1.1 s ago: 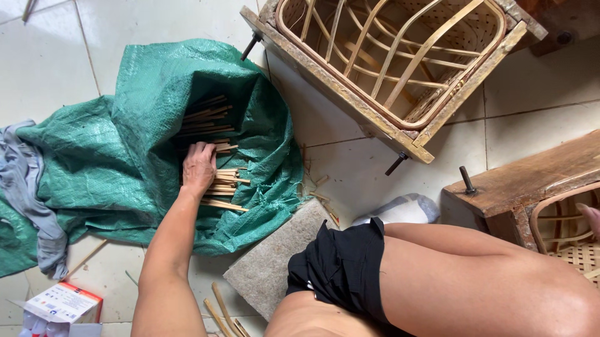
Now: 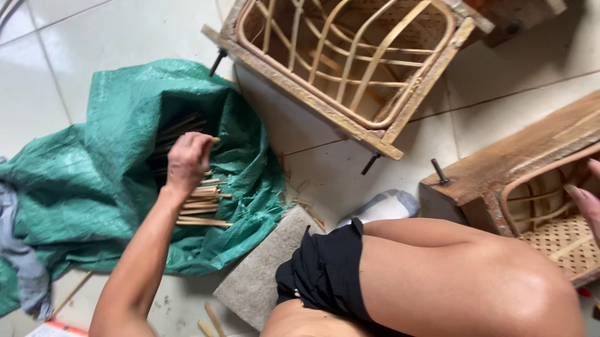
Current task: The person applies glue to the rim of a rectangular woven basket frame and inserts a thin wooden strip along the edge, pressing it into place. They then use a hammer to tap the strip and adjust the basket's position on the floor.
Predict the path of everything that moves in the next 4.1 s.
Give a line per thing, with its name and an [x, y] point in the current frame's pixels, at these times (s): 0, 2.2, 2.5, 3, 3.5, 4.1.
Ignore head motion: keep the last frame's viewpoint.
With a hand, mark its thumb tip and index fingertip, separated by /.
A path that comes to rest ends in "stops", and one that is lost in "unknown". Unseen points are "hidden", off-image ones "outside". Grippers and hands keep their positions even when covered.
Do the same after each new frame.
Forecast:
thin bent rattan strip: [212, 140] outside outside outside [528, 272] [509, 273]
woven basket in wooden frame: [548, 206] [548, 206] [548, 206] [548, 206] [548, 206] [528, 220]
left hand: [211, 143]/[209, 139] outside outside [549, 180]/[543, 147] outside [559, 176]/outside
right hand: [565, 198]/[582, 176] outside outside outside outside [595, 255]/outside

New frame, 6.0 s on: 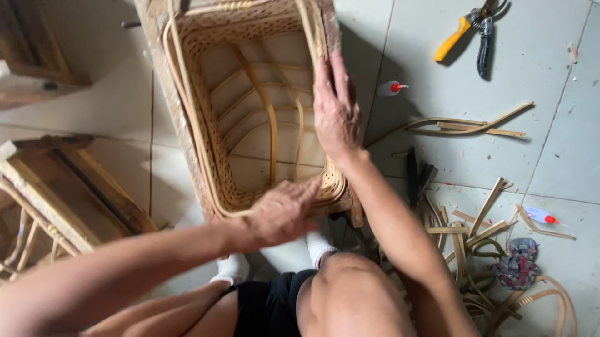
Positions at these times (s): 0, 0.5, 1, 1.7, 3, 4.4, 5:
thin bent rattan strip: [246, 214] [298, 202] [277, 199] [272, 202] [273, 198] [265, 197] [258, 190]
woven basket in wooden frame: [258, 108] [254, 110] [256, 102] [252, 105] [255, 103] [254, 101] [245, 97]
left hand: [312, 219]/[312, 174] [283, 195]/[285, 194] outside [241, 4]/[235, 3] [250, 6]/outside [160, 75]/[122, 19] [170, 88]/[127, 46]
right hand: [317, 90]/[321, 60] [312, 88]/[316, 54] [309, 90]/[323, 50] [301, 36]/[322, 14] [271, 77]/[283, 43] outside outside

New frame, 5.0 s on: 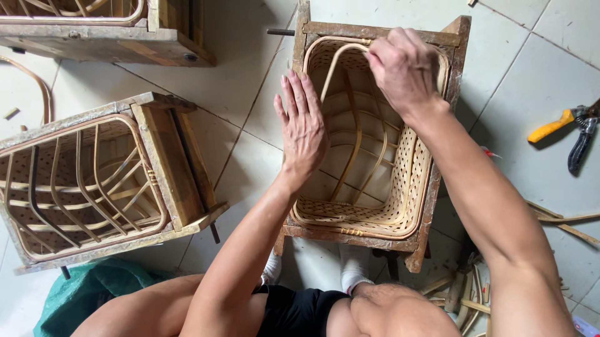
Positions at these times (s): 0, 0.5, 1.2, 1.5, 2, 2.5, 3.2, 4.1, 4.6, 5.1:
thin bent rattan strip: [352, 226] [349, 224] [355, 225] [354, 226] [351, 227] [382, 234] [351, 224] [359, 226] [363, 227] [358, 226]
left hand: [311, 115]/[301, 77] [324, 57]/[287, 33] [317, 62]/[300, 54] [315, 63]/[300, 55] [317, 66]/[298, 57] [315, 60]/[298, 53] [318, 61]/[304, 53] [336, 59]/[335, 30] [370, 54]/[385, 51] [371, 54]/[381, 53]
right hand: [373, 53]/[379, 60] [351, 45]/[360, 49] [333, 38]/[331, 32] [331, 42]/[333, 40] [293, 173]/[302, 183] [294, 207]/[300, 196] [364, 143]/[370, 126] [416, 52]/[422, 57] [430, 62]/[464, 40] [435, 74]/[450, 61]

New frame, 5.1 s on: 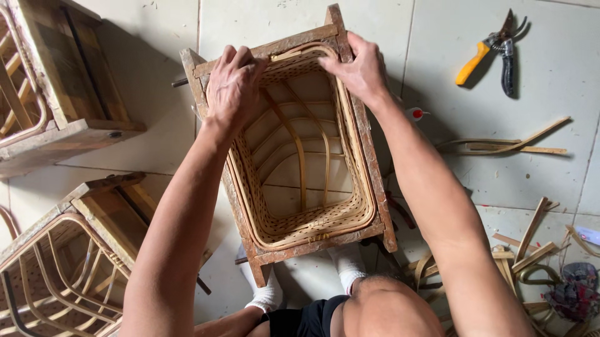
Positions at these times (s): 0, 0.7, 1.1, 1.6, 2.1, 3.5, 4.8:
thin bent rattan strip: [314, 233] [308, 232] [316, 239] [311, 240] [308, 243] [302, 234] [315, 234]
woven basket in wooden frame: [295, 150] [281, 146] [289, 153] [288, 154] [288, 155] [284, 149] [288, 144]
yellow and black pruning shears: [495, 51] [495, 51] [496, 55] [518, 125] [351, 175] [291, 109] [482, 103]
left hand: [256, 68]/[266, 62] [254, 69]/[254, 71] [256, 78]/[262, 70] [246, 78]/[260, 59] [248, 75]/[256, 62] [258, 86]/[261, 65] [275, 71]/[272, 69]
right hand: [325, 61]/[337, 42] [506, 138]/[542, 127] [458, 72]/[517, 68] [517, 121]/[504, 122] [337, 184]/[335, 156] [281, 129]/[287, 125] [460, 106]/[502, 85]

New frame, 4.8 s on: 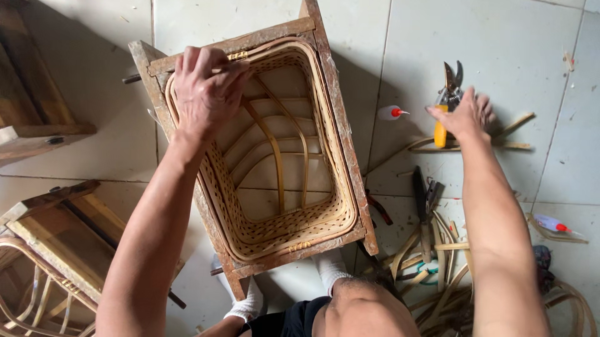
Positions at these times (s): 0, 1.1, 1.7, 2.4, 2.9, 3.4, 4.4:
thin bent rattan strip: [296, 242] [294, 240] [296, 235] [290, 245] [292, 239] [295, 240] [310, 236]
left hand: [247, 72]/[244, 70] [250, 83]/[252, 69] [249, 85]/[250, 78] [252, 90]/[250, 79] [254, 87]/[244, 88] [246, 89]/[240, 86] [247, 94]/[239, 95]
right hand: [431, 105]/[469, 85] [253, 66]/[262, 64] [257, 67]/[265, 66] [257, 71]/[264, 76] [312, 93]/[332, 65] [348, 244]/[330, 223] [374, 288]/[378, 278]

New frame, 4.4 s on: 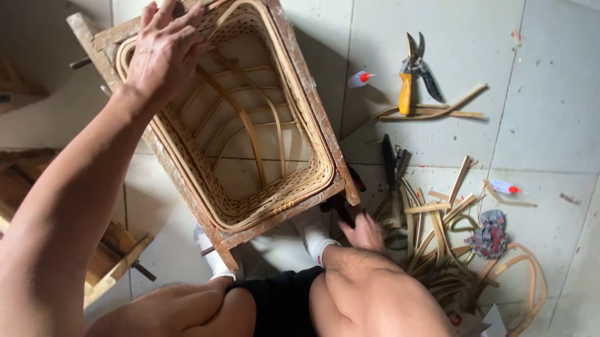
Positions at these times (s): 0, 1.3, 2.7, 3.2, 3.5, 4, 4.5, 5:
thin bent rattan strip: [279, 200] [260, 201] [257, 201] [253, 207] [273, 200] [263, 202] [233, 213] [250, 199]
woven basket in wooden frame: [230, 112] [212, 110] [211, 111] [212, 113] [208, 117] [204, 114] [207, 113] [202, 112]
dark hammer: [339, 208] [322, 203] [318, 214] stops
left hand: [206, 44]/[197, 47] [180, 36]/[176, 40] [175, 42]/[169, 43] [184, 40]/[179, 40] [176, 38]/[172, 35] [176, 40]/[171, 34] [174, 41]/[170, 41] [181, 38]/[182, 42]
right hand: [346, 245]/[349, 236] [340, 217]/[330, 195] [329, 204]/[321, 192] [310, 189]/[319, 182] [223, 231]/[223, 223] [208, 238]/[213, 230] [237, 192]/[250, 192] [288, 191]/[294, 186]

